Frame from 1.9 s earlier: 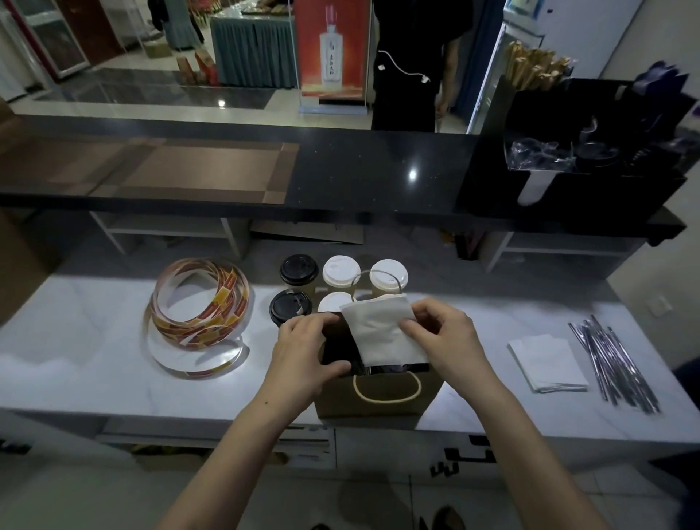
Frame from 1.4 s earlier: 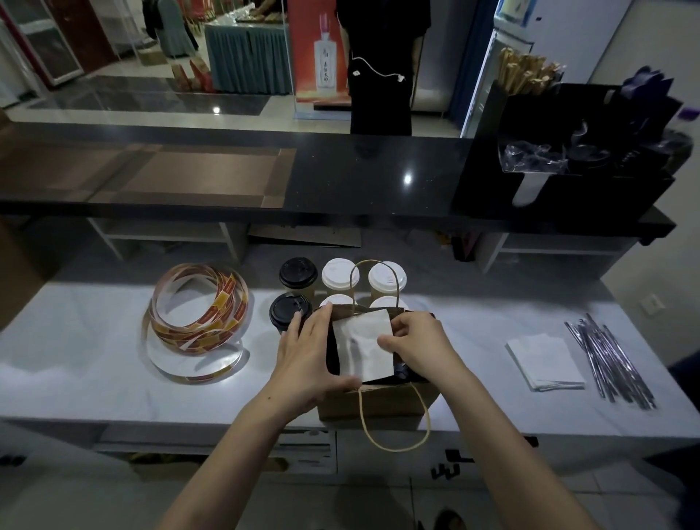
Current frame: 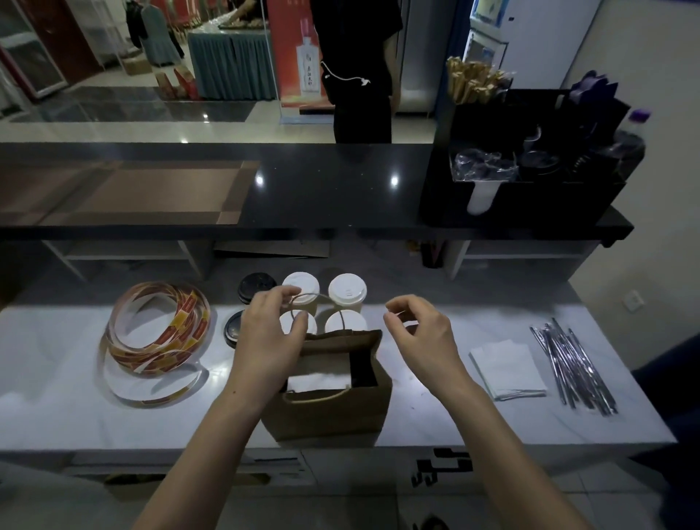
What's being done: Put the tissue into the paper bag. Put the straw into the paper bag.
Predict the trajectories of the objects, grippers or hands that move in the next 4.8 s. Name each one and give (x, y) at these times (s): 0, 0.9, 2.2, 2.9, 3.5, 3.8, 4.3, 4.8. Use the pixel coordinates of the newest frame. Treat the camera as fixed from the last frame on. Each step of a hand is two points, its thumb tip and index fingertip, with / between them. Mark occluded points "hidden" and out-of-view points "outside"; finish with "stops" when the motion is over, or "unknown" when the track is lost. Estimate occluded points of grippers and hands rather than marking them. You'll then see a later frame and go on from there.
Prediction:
wrapped straw: hidden hidden hidden hidden (491, 287) (447, 281) (366, 284) (320, 329)
left hand: (303, 312)/(300, 288) (506, 314)/(510, 297) (520, 373)/(518, 367) (517, 364)/(516, 355) (476, 306)/(474, 297) (425, 284)/(425, 272) (297, 299)/(301, 287) (275, 361)/(271, 338)
right hand: (389, 312)/(387, 310) (559, 335)/(554, 332) (570, 374)/(570, 370) (572, 364)/(567, 356) (505, 316)/(501, 309) (452, 298)/(449, 289) (361, 303)/(361, 295) (326, 347)/(320, 345)

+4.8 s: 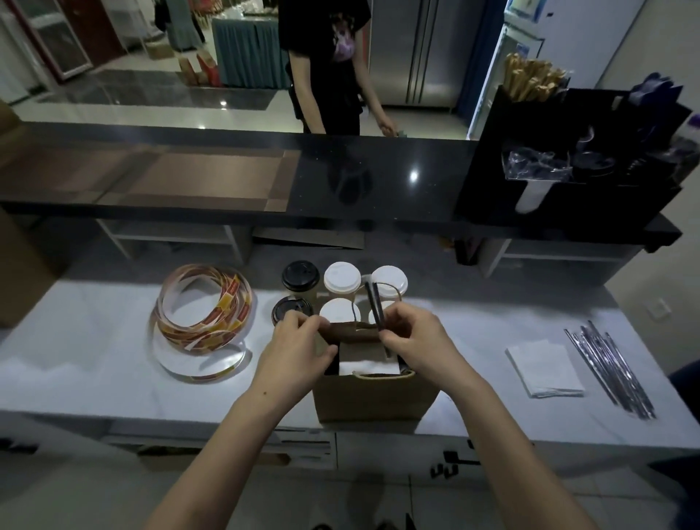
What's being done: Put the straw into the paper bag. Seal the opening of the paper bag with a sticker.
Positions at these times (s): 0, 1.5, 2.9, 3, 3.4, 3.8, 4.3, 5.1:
brown paper bag: (374, 385) (373, 384) (380, 372) stops
wrapped straw: (378, 317) (373, 367) stops
red and yellow sticker: hidden hidden hidden hidden hidden hidden (214, 343) (190, 322)
left hand: (335, 345)/(329, 323) (344, 358)/(320, 318) (202, 280)/(211, 277) (186, 285)/(196, 285) (167, 327)/(175, 323) (210, 368)/(210, 363) (204, 353)/(205, 356) (177, 317)/(186, 328)
right hand: (385, 334)/(382, 331) (398, 332)/(390, 328) (247, 267)/(240, 268) (231, 274)/(226, 275) (216, 310)/(211, 314) (245, 346)/(239, 348) (240, 341)/(233, 341) (199, 318)/(197, 310)

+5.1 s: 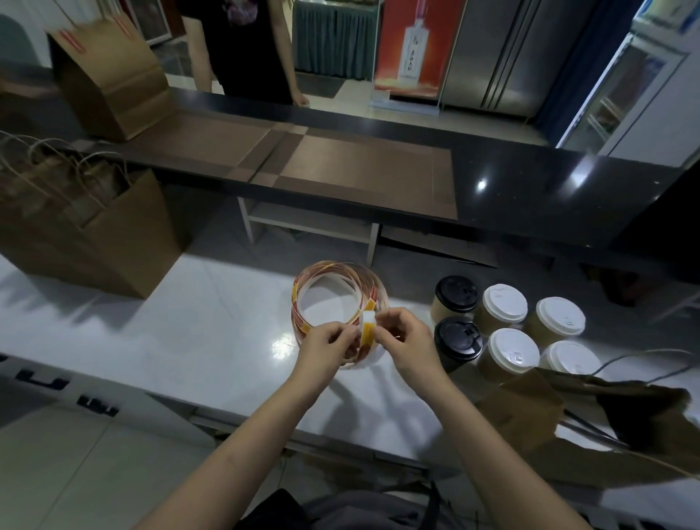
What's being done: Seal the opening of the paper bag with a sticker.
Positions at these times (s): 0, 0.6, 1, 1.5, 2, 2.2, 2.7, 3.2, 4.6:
coiled roll of red and yellow stickers: (337, 308) (338, 308) (339, 308) (338, 309) (339, 309) (338, 309) (335, 310) (340, 311) (359, 329)
red and yellow sticker: (366, 333) (362, 342) (364, 344) (365, 346) (373, 339) (380, 333) (409, 322) (466, 327) (602, 335)
left hand: (353, 325)/(360, 338) (355, 320)/(362, 332) (358, 324)/(364, 333) (349, 327)/(355, 339) (320, 321)/(328, 328) (314, 321)/(322, 326) (338, 319)/(345, 330) (384, 321)/(388, 333) (550, 415)/(547, 375)
right hand: (376, 330)/(376, 321) (368, 336)/(365, 327) (370, 341)/(367, 336) (371, 342)/(373, 341) (395, 341)/(398, 342) (403, 337)/(404, 339) (428, 327)/(430, 325) (487, 336)/(488, 335) (618, 389)/(628, 363)

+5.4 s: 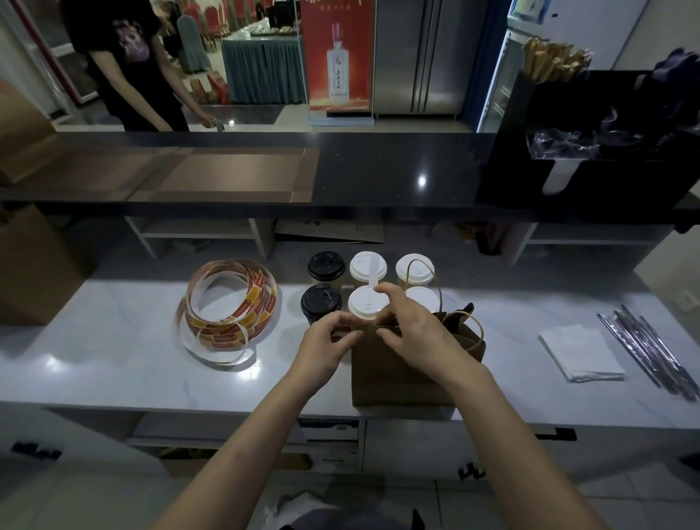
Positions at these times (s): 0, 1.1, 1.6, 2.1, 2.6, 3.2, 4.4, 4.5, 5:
red and yellow sticker: (374, 272) (371, 299) (376, 328) (369, 330) (369, 325) (369, 320) (366, 333) stops
right hand: (381, 330)/(375, 287) (384, 306)/(395, 294) (381, 319)/(384, 309) (376, 323)/(372, 309) (371, 327)/(373, 306) (369, 334)/(375, 299) (365, 334)/(368, 320) (365, 336)/(368, 321) (367, 311)/(366, 307)

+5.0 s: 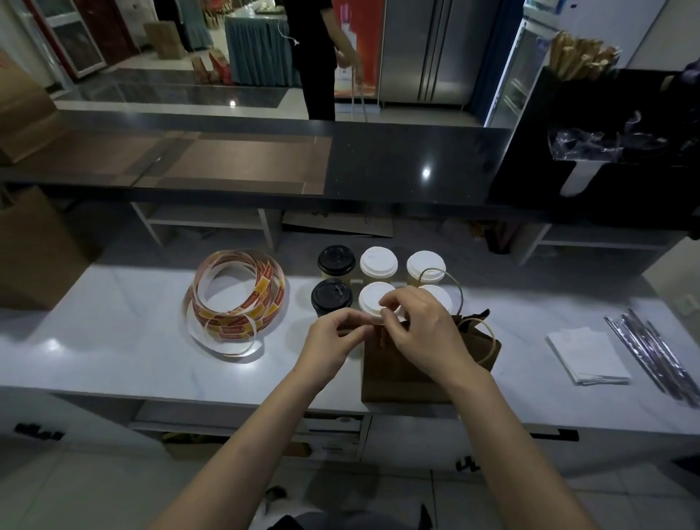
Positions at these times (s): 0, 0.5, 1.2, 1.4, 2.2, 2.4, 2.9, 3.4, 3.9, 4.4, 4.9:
red and yellow sticker: hidden hidden hidden hidden hidden hidden (204, 294) (192, 307) (187, 312) (187, 316) (184, 307)
left hand: (369, 328)/(373, 321) (282, 308)/(286, 309) (184, 332)/(189, 331) (179, 335)/(184, 335) (199, 329)/(206, 327) (200, 322)/(204, 322) (199, 308)/(199, 306) (180, 290)/(191, 304) (182, 296)/(182, 312) (184, 305)/(181, 316) (172, 296)/(180, 310)
right hand: (383, 311)/(382, 307) (323, 290)/(321, 289) (241, 333)/(240, 336) (219, 350)/(221, 342) (218, 323)/(218, 328) (227, 311)/(226, 303) (215, 284)/(215, 278) (195, 295)/(197, 290) (193, 304)/(192, 299) (196, 309)/(194, 306) (202, 311)/(201, 308)

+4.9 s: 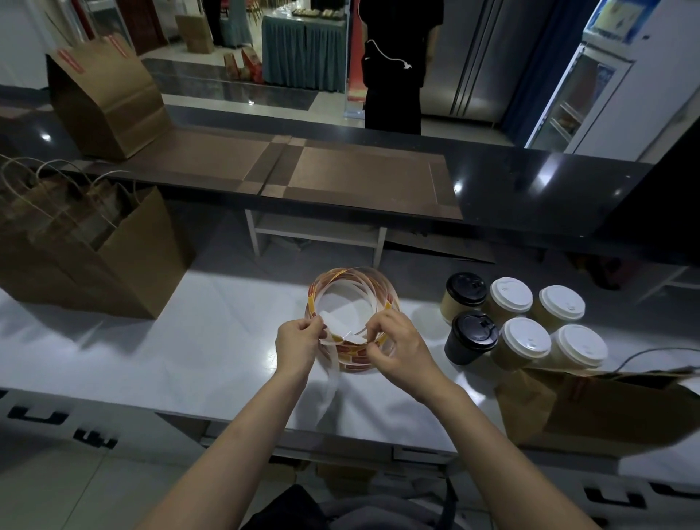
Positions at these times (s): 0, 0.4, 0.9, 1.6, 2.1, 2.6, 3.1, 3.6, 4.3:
brown paper bag: (596, 411) (596, 411) (596, 411) (596, 411) (596, 411) (596, 411) (596, 411) (593, 413) (581, 411)
red and yellow sticker: (352, 338) (366, 343) (396, 310) (424, 301) (563, 274) outside (699, 313) (695, 325) (674, 328)
left hand: (319, 319)/(328, 336) (310, 317)/(320, 336) (324, 320)/(334, 337) (379, 314)/(381, 323) (536, 301)/(540, 304) (633, 340)/(637, 348) (643, 369)/(653, 379) (677, 389)/(661, 356) (662, 386)/(671, 389)
right hand: (372, 344)/(373, 340) (388, 349)/(391, 347) (401, 345)/(399, 342) (440, 336)/(439, 323) (582, 324)/(583, 303) outside outside (692, 400)/outside (674, 391)/(685, 353)

